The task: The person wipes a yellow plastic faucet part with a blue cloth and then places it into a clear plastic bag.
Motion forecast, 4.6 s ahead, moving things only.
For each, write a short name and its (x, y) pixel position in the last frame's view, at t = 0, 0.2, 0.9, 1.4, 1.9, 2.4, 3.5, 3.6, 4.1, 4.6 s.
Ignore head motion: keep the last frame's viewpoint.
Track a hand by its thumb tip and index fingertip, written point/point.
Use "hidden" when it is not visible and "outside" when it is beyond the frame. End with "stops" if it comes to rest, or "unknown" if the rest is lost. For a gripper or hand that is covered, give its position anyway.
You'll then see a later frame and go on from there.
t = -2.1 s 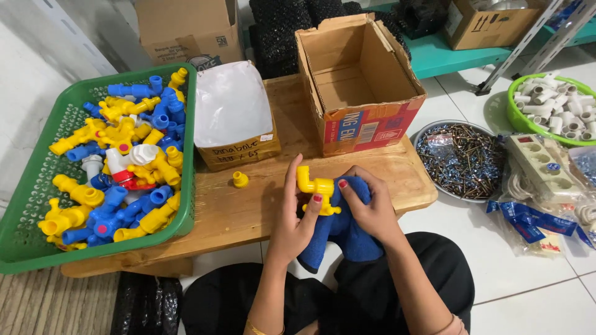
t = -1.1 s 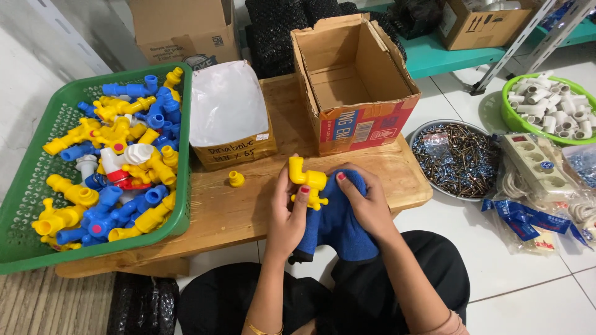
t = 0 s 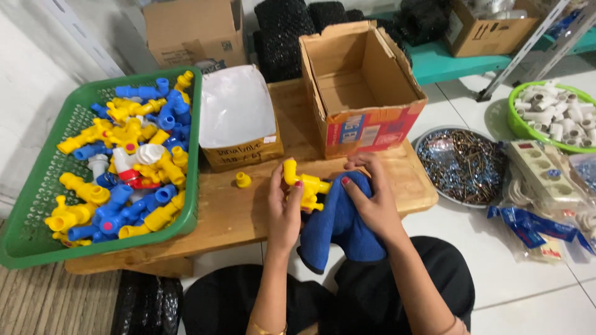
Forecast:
yellow plastic faucet: (309, 185) (309, 185) (312, 186) (307, 183) (305, 187) (303, 181) (301, 182) (298, 182) (294, 179) (300, 181)
blue cloth: (340, 221) (341, 225) (339, 222) (336, 225) (338, 224) (334, 224) (337, 215) (335, 214) (329, 215) (331, 204)
left hand: (297, 181)/(287, 160) (297, 181)/(287, 154) (325, 195)/(310, 173) (312, 187)/(304, 171) (309, 191)/(301, 174) (304, 181)/(279, 154) (293, 182)/(293, 168) (291, 182)/(292, 169) (285, 178)/(278, 164) (298, 188)/(283, 168)
right hand: (347, 179)/(351, 162) (343, 174)/(330, 173) (350, 172)/(344, 163) (329, 196)/(333, 188) (336, 183)/(335, 198) (320, 202)/(328, 194) (342, 164)/(351, 152) (334, 165)/(349, 167) (326, 188)/(319, 173) (338, 169)/(323, 167)

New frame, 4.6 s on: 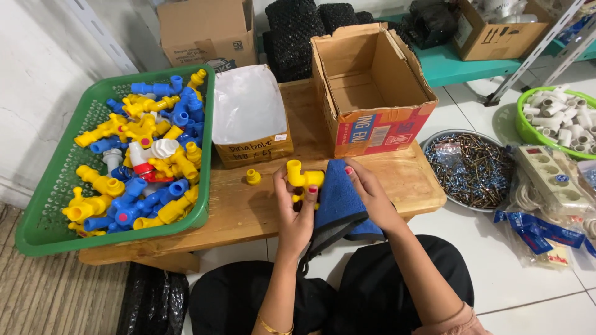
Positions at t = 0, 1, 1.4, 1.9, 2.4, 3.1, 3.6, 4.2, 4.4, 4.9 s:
yellow plastic faucet: (310, 179) (301, 182) (293, 180) (304, 178) (312, 177) (322, 179) (328, 180) (329, 184) (326, 187) (327, 189)
blue cloth: (340, 203) (350, 203) (354, 202) (347, 208) (349, 208) (345, 214) (351, 212) (352, 215) stops
left hand: (308, 186)/(293, 166) (299, 190)/(283, 190) (301, 185)/(283, 197) (309, 190)/(291, 185) (308, 187)/(297, 170) (326, 193)/(319, 169) (330, 187)/(327, 176) (329, 190)/(329, 181) (327, 191)/(328, 181) (331, 194)/(329, 182)
right hand: (347, 168)/(332, 166) (369, 167)/(360, 154) (374, 166)/(381, 160) (355, 174)/(354, 165) (357, 180)/(362, 163) (335, 188)/(331, 172) (345, 180)/(340, 184) (339, 182)/(336, 184) (345, 188)/(338, 185) (343, 190)/(333, 178)

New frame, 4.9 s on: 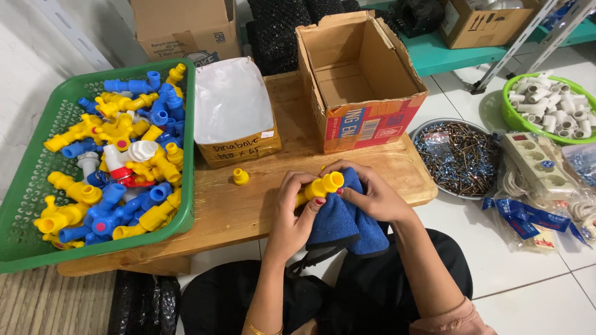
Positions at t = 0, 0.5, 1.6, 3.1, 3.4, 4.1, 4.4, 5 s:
blue cloth: (345, 217) (346, 222) (345, 223) (348, 229) (348, 229) (348, 228) (348, 225) (347, 219)
left hand: (322, 194)/(320, 182) (327, 198)/(324, 185) (321, 196)/(322, 185) (327, 203)/(324, 191) (329, 205)/(326, 191) (326, 203)/(326, 190) (311, 198)/(318, 188) (317, 194)/(319, 181)
right hand: (334, 189)/(324, 177) (330, 198)/(330, 184) (335, 194)/(327, 181) (338, 204)/(334, 187) (336, 203)/(333, 187) (335, 204)/(338, 190) (344, 197)/(331, 183) (343, 183)/(329, 181)

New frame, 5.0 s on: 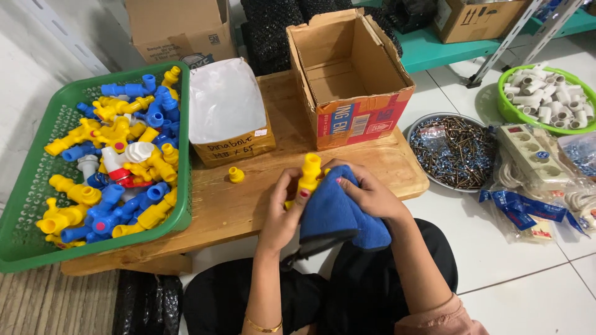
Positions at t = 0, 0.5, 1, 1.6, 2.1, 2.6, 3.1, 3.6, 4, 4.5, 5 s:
yellow plastic faucet: (309, 179) (294, 173) (304, 171) (305, 169) (303, 169) (302, 169) (302, 170) (301, 174) stops
left hand: (308, 187)/(311, 175) (287, 171)/(288, 162) (299, 172)/(303, 172) (301, 173)/(304, 171) (298, 170)/(302, 173) (300, 171)/(304, 172) (298, 170)/(300, 172) (296, 175)/(301, 177) (301, 179)/(302, 180) (301, 181)/(304, 183) (305, 182)/(303, 179)
right hand: (334, 177)/(321, 175) (332, 181)/(314, 158) (317, 189)/(304, 153) (322, 187)/(315, 173) (319, 183)/(313, 171) (317, 184)/(311, 173) (324, 187)/(310, 172) (319, 192)/(308, 177) (320, 197)/(307, 181) (321, 201)/(312, 186) (322, 200)/(313, 183)

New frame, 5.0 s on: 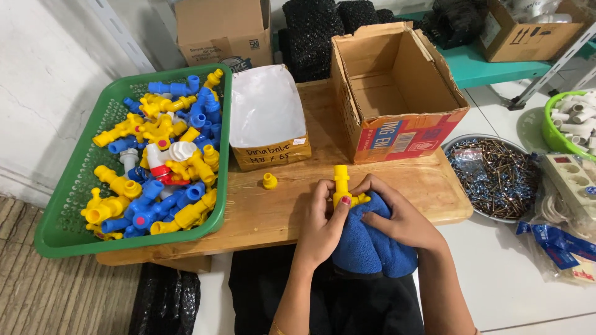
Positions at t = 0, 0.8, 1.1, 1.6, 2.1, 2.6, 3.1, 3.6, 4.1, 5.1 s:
yellow plastic faucet: (344, 192) (325, 166) (326, 174) (328, 175) (330, 178) (330, 180) (331, 183) stops
blue cloth: (371, 239) (354, 214) (355, 223) (356, 225) (356, 227) (359, 228) stops
left hand: (346, 196)/(342, 192) (323, 175)/(340, 159) (326, 178)/(337, 162) (327, 183)/(343, 165) (328, 184)/(341, 162) (326, 184)/(322, 148) (327, 188)/(325, 150) (329, 190)/(322, 151) (332, 191)/(321, 154) (333, 192)/(328, 155)
right hand: (360, 217)/(352, 198) (339, 179)/(334, 168) (349, 192)/(329, 170) (348, 197)/(339, 180) (351, 199)/(339, 184) (355, 200)/(337, 183) (356, 203)/(339, 187) (356, 203)/(340, 187) (351, 203)/(343, 187) (350, 207)/(349, 192)

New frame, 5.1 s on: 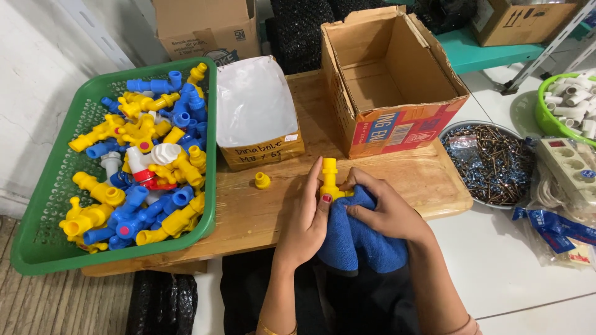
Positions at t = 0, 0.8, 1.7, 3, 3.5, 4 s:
left hand: (328, 194)/(322, 154) (325, 192)/(318, 154) (328, 199)/(326, 167) (333, 193)/(350, 167) (337, 197)/(349, 163) (336, 200)/(352, 173)
right hand: (347, 207)/(345, 191) (357, 206)/(335, 186) (364, 192)/(342, 176) (355, 199)/(347, 194) (350, 200)/(345, 191) (345, 202)/(342, 192)

